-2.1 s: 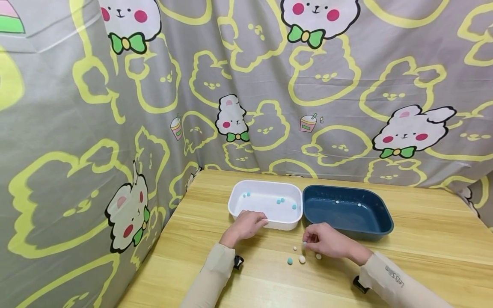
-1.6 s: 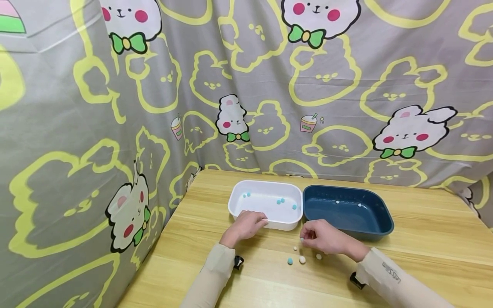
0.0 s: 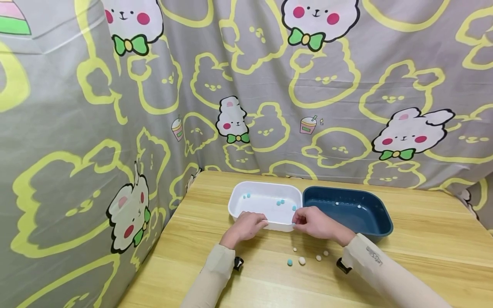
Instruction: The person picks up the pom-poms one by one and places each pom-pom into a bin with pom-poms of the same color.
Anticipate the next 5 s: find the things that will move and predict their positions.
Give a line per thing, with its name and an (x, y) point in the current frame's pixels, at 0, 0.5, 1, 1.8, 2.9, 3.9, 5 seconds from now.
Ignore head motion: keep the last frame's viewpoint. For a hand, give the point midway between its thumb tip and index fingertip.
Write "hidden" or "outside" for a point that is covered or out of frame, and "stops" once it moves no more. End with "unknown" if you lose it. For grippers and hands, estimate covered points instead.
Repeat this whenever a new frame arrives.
small light blue pom-pom: (293, 225) hidden hidden hidden hidden hidden (283, 207)
right hand: (294, 228) (293, 225) (291, 222) (285, 213) (288, 200) (287, 198) (294, 209)

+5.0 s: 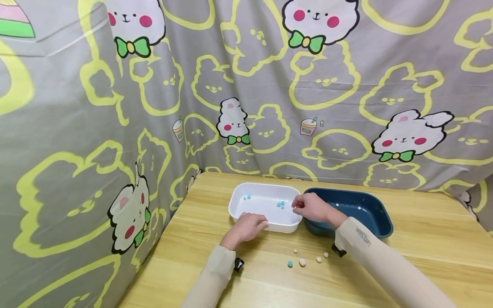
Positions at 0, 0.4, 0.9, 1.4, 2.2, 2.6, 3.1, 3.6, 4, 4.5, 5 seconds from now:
light blue pom-pom: (290, 264) (290, 264) (290, 264) (289, 264) (290, 264) (290, 264) (290, 260) (291, 254) (295, 244) (299, 237) (309, 231)
right hand: (294, 210) (294, 236) (294, 262) (292, 271) (291, 269) (291, 267) (292, 263) (292, 258) (295, 249) (299, 242) (310, 235)

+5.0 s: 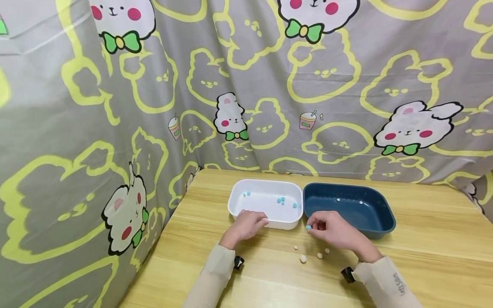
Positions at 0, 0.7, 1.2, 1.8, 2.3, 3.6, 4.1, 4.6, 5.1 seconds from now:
light blue pom-pom: (309, 228) (314, 214) (303, 205) (284, 202) (280, 201) hidden hidden hidden hidden
left hand: (269, 225) (269, 225) (269, 225) (268, 225) (268, 225) (271, 221) (293, 241) (298, 245) (299, 246)
right hand: (309, 232) (315, 219) (303, 209) (285, 206) (281, 205) (316, 206) (356, 221) (362, 231) (363, 232)

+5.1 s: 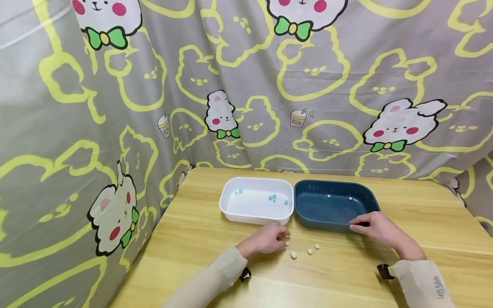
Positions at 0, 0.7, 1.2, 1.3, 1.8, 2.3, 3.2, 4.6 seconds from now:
small white pom-pom: (287, 243) (287, 243) (287, 244) (287, 244) (295, 241) (303, 227) (310, 205) (311, 203)
left hand: (289, 243) (289, 247) (288, 250) (288, 249) (297, 245) (306, 231) (313, 208) (315, 206)

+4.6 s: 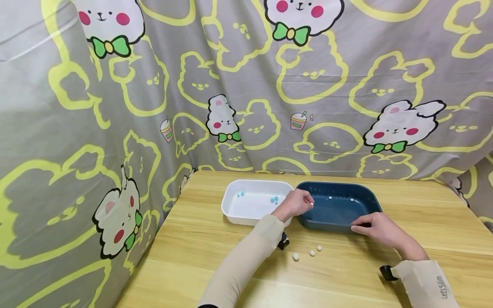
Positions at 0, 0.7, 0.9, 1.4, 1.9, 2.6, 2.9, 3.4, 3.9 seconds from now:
left hand: (315, 207) (314, 208) (315, 207) (314, 206) (309, 222) (298, 258) stops

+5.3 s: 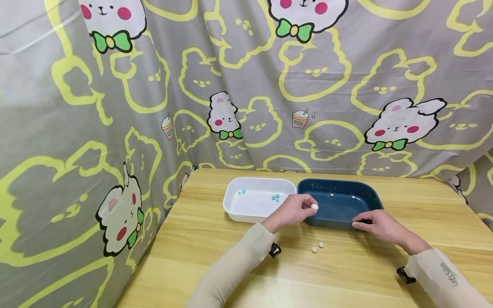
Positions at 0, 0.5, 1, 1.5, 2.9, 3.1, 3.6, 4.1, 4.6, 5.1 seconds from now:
large white pom-pom: (314, 207) (318, 201) (317, 198) (316, 196) (312, 196) (311, 195) (310, 193) (310, 192) (314, 203) (314, 203)
left hand: (319, 210) (323, 204) (321, 201) (320, 199) (315, 198) (315, 198) (314, 196) (314, 193) (313, 200) (320, 229)

